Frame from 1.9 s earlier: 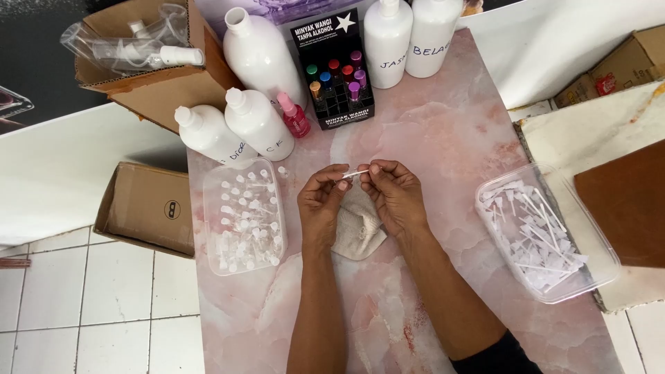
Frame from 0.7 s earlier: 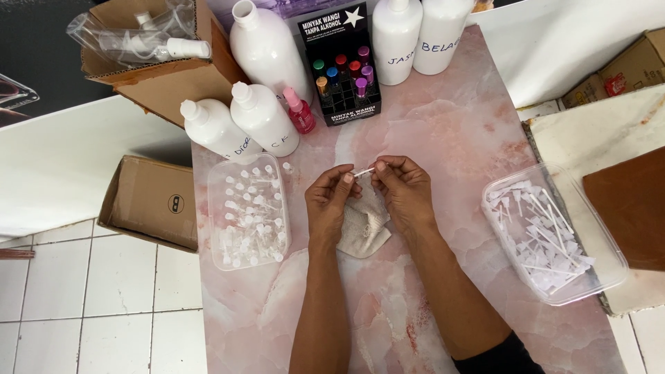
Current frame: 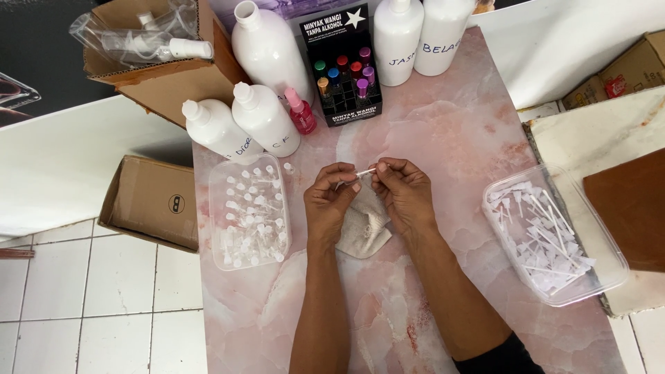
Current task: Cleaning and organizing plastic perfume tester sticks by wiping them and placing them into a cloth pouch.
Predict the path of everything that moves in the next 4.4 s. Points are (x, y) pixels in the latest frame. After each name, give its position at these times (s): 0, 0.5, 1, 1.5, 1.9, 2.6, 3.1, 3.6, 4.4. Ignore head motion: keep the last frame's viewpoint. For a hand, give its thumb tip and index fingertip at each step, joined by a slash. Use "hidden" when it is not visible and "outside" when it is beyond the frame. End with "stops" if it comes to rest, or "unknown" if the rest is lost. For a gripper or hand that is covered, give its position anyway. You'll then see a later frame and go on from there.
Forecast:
left hand: (361, 184)/(354, 177) (332, 168)/(353, 168) (357, 180)/(351, 169) (356, 179)/(352, 169) (349, 178)/(338, 156) (341, 169)/(355, 174) (345, 174)/(349, 167) (346, 180)/(342, 156) (354, 180)/(349, 169)

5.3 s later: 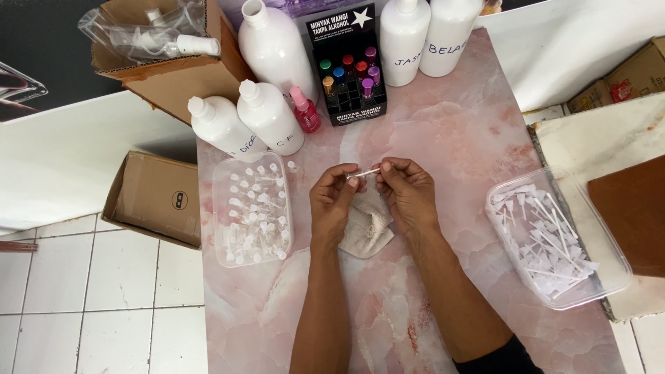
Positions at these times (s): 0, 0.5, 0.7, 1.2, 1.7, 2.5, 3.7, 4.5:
left hand: (355, 178)/(355, 166) (350, 168)/(359, 176) (340, 167)/(360, 185) (356, 178)/(355, 167) (349, 169)/(357, 176) (345, 172)/(349, 166) (338, 167)/(349, 167) (346, 174)/(349, 165)

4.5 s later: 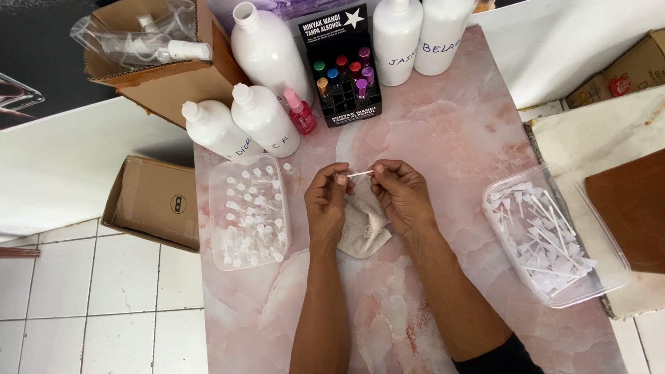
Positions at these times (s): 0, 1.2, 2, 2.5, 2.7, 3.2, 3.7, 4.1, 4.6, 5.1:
white cotton swab: (361, 173) (365, 171) (358, 174) (390, 177) (363, 170) (362, 172) (374, 176) (369, 172) (351, 172) (354, 175)
right hand: (375, 166)/(376, 163) (384, 162)/(384, 159) (376, 165)/(377, 163) (392, 157)/(385, 151) (365, 172)/(365, 167) (366, 174)/(362, 169) (362, 176)/(364, 163) (375, 166)/(368, 158) (361, 176)/(361, 174) (360, 174)/(356, 172)

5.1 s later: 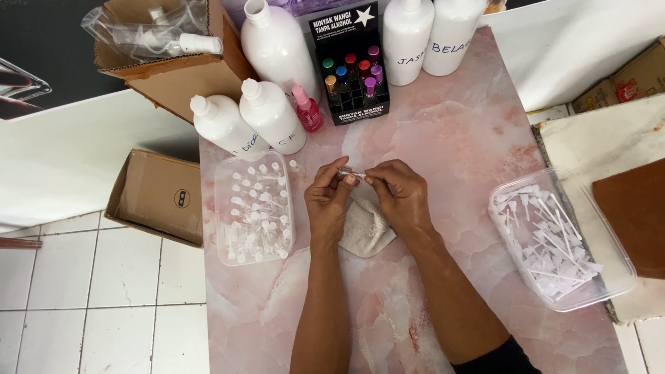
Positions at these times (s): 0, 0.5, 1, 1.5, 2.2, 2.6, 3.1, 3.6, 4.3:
small clear tester vial: (348, 171) (346, 171) (350, 171) (342, 170) (339, 181) (341, 171) (354, 179) (356, 172) (359, 180)
left hand: (354, 177)/(346, 158) (348, 175)/(342, 159) (353, 175)/(347, 159) (341, 170)/(336, 158) (331, 162)/(336, 170) (335, 171)/(345, 163) (345, 168)/(359, 172) (351, 175)/(350, 167) (352, 168)/(359, 175)
right hand: (366, 175)/(362, 172) (364, 186)/(359, 183) (377, 171)/(365, 172) (372, 186)/(365, 182) (366, 188)/(359, 186) (377, 174)/(376, 168) (371, 170)/(372, 166) (384, 163)/(388, 162) (374, 170)/(378, 167)

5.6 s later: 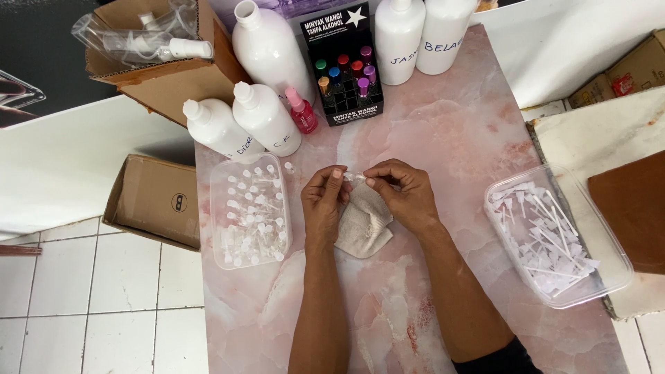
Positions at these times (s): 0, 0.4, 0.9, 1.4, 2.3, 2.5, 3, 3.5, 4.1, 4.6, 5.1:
white cotton swab: (363, 178) (375, 167) (368, 168) (361, 167) (364, 169) (362, 171) (368, 174) (398, 179) (404, 177) stops
small clear tester vial: (349, 177) (349, 175) (346, 175) (348, 172) (351, 177) (352, 176) (358, 181) (365, 181) (345, 176) (351, 176) hidden
left hand: (338, 169)/(344, 167) (352, 176)/(349, 166) (356, 180)/(346, 170) (353, 178)/(346, 166) (359, 184)/(349, 170) (359, 184)/(351, 171) (366, 187)/(357, 175) (376, 187)/(368, 175) (354, 181)/(342, 170) (359, 186)/(348, 169) (358, 192)/(349, 181)
right hand: (366, 180)/(364, 174) (380, 168)/(374, 156) (374, 168)/(369, 162) (374, 159)/(372, 154) (368, 164)/(371, 160) (366, 168)/(370, 167) (374, 161)/(377, 160) (396, 160)/(401, 150) (359, 206)/(356, 198) (361, 206)/(359, 204) (382, 209)/(378, 208)

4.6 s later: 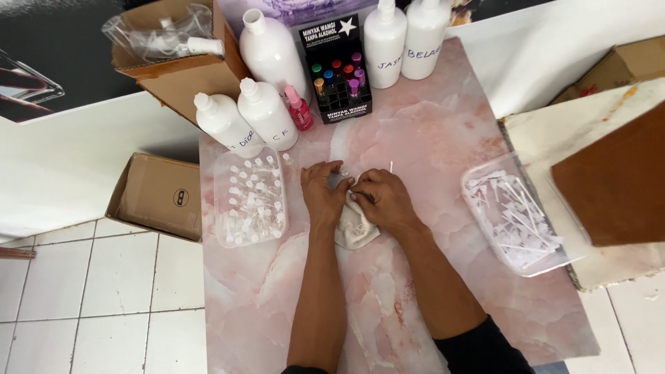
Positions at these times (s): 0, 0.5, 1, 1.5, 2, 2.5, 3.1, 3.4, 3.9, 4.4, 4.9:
white plastic tester stick cap: hidden hidden hidden hidden (516, 177) (394, 183) (352, 159) (350, 153) (350, 159) (345, 165) (346, 169)
left hand: (352, 180)/(341, 163) (350, 182)/(342, 171) (468, 194)/(476, 191) (479, 194)/(482, 190) (503, 196)/(521, 170) (401, 189)/(391, 169) (357, 175)/(331, 155) (361, 177)/(342, 165) (355, 172)/(348, 164) stops
right hand: (353, 196)/(351, 194) (371, 194)/(368, 193) (502, 193)/(501, 187) (495, 189)/(488, 186) (521, 179)/(520, 160) (394, 183)/(393, 179) (353, 159)/(353, 155) (347, 153)/(350, 149) (350, 158)/(351, 155) (347, 165)/(343, 165) (348, 169)/(343, 167)

